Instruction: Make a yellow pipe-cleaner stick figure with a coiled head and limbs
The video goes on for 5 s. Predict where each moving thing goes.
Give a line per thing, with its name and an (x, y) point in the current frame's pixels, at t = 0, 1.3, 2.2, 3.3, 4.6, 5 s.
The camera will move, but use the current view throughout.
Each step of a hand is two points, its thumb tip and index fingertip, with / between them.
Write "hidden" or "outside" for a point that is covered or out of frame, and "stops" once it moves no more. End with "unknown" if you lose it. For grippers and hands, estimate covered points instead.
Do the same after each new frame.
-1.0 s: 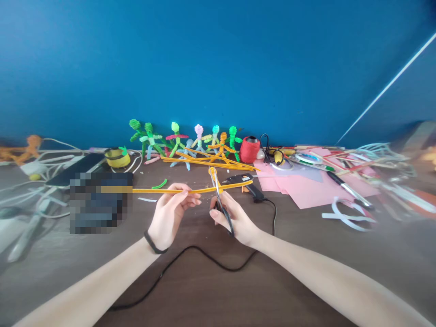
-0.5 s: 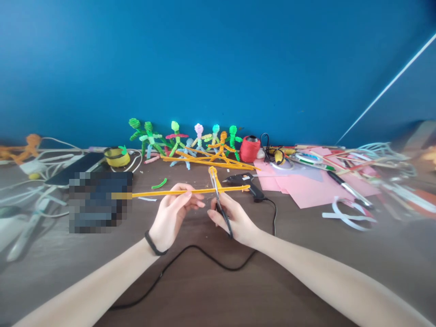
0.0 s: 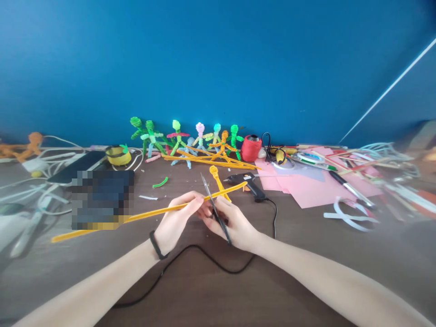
black-handled scissors: (215, 209) (214, 214) (214, 214) (214, 215) (223, 200) (225, 198)
long yellow pipe cleaner: (158, 212) (154, 212) (150, 209) (138, 205) (178, 172) (178, 172)
left hand: (205, 200)/(208, 211) (206, 206)/(203, 217) (205, 204)/(202, 213) (206, 204)/(199, 218) (188, 187)/(195, 184) (194, 197)/(199, 197)
right hand: (206, 222)/(215, 220) (205, 229)/(206, 226) (208, 230)/(215, 229) (208, 232)/(214, 233) (216, 205)/(211, 213) (216, 204)/(209, 210)

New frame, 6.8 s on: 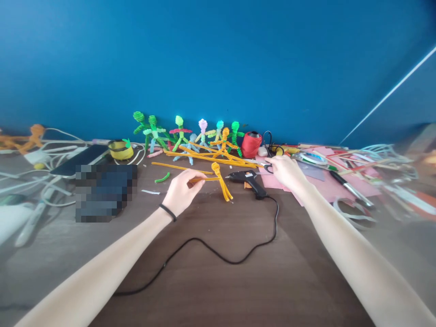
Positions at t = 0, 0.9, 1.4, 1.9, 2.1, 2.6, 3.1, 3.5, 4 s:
short yellow pipe-cleaner piece: (196, 181) (218, 189) (218, 190) (219, 192) (219, 192) (219, 193) (219, 188) stops
left hand: (204, 181)/(206, 180) (213, 190)/(213, 192) (213, 191)/(211, 197) (213, 195)/(211, 202) (212, 195)/(210, 203) (212, 196)/(212, 203) (214, 191)/(217, 193) (213, 194)/(219, 188) (214, 189)/(214, 193)
right hand: (274, 165)/(265, 162) (223, 192)/(224, 194) (223, 193)/(223, 196) (224, 196)/(223, 201) (223, 197)/(222, 204) (223, 197)/(221, 204) (225, 190)/(220, 189) (225, 190)/(223, 187) (225, 190)/(225, 193)

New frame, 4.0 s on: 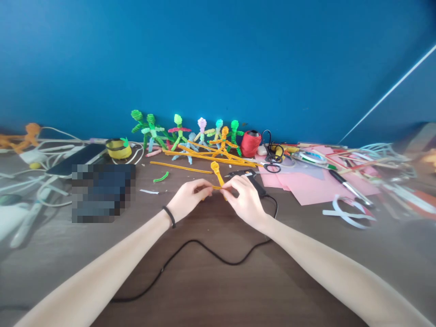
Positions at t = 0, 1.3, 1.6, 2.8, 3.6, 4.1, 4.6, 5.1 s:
short yellow pipe-cleaner piece: (216, 189) hidden hidden hidden hidden (185, 187) stops
yellow pipe-cleaner figure with coiled head: (220, 179) (204, 182) (204, 181) (203, 182) (202, 181) (201, 183) (205, 186) (202, 183)
black hot glue gun: (249, 176) (249, 176) (246, 177) (245, 165) (234, 181) (237, 178) (235, 181) (235, 181)
left hand: (212, 188)/(213, 192) (206, 181)/(207, 186) (207, 182)/(208, 183) (206, 184)/(207, 188) (207, 183)/(206, 184) (206, 186)/(210, 184) (209, 189)/(216, 195) (205, 183)/(211, 188)
right hand: (224, 189)/(224, 193) (225, 187)/(226, 191) (246, 179)/(256, 176) (246, 170)/(244, 173) (233, 190)/(228, 191) (234, 187)/(231, 190) (230, 190)/(230, 198) (231, 189)/(231, 199)

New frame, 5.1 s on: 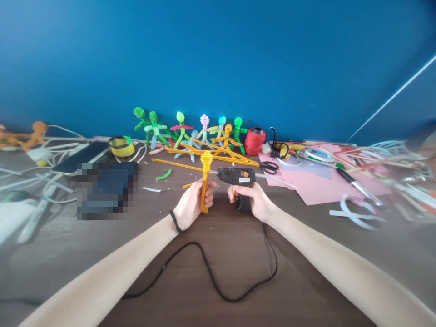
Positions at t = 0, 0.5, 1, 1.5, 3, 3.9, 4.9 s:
short yellow pipe-cleaner piece: (187, 185) (187, 185) (187, 185) (187, 185) (187, 185) (187, 185) (210, 170)
yellow pipe-cleaner figure with coiled head: (205, 182) (209, 182) (209, 182) (209, 182) (206, 181) (215, 185) (195, 177)
black hot glue gun: (239, 180) (238, 180) (238, 179) (238, 179) (244, 173) stops
left hand: (208, 181)/(214, 186) (214, 184)/(214, 185) (215, 184)/(214, 185) (216, 185)/(214, 185) (212, 184)/(212, 186) (218, 189)/(218, 194) (198, 176)/(201, 184)
right hand: (234, 188)/(235, 198) (233, 188)/(235, 199) (232, 187)/(239, 199) (232, 187)/(240, 200) (245, 168)/(243, 177) (241, 174)/(246, 184) (222, 176)/(220, 174)

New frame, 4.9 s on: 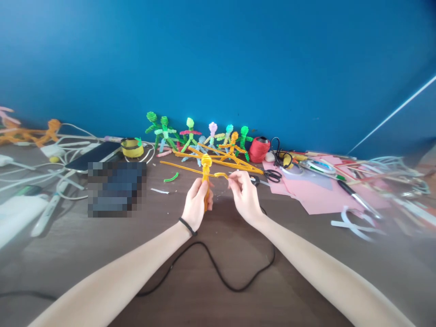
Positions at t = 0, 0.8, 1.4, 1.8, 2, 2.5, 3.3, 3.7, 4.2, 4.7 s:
short yellow pipe-cleaner piece: (222, 175) (217, 184) stops
yellow pipe-cleaner figure with coiled head: (206, 181) (216, 187) stops
left hand: (209, 181)/(211, 188) (221, 187)/(221, 190) stops
right hand: (231, 181)/(229, 180) (228, 187)/(225, 189) (228, 186)/(225, 187) (227, 186)/(225, 187) (227, 186)/(225, 188) (227, 186)/(225, 187) (226, 186)/(223, 184) (227, 187)/(219, 183) (228, 187)/(219, 183) (228, 191)/(217, 182)

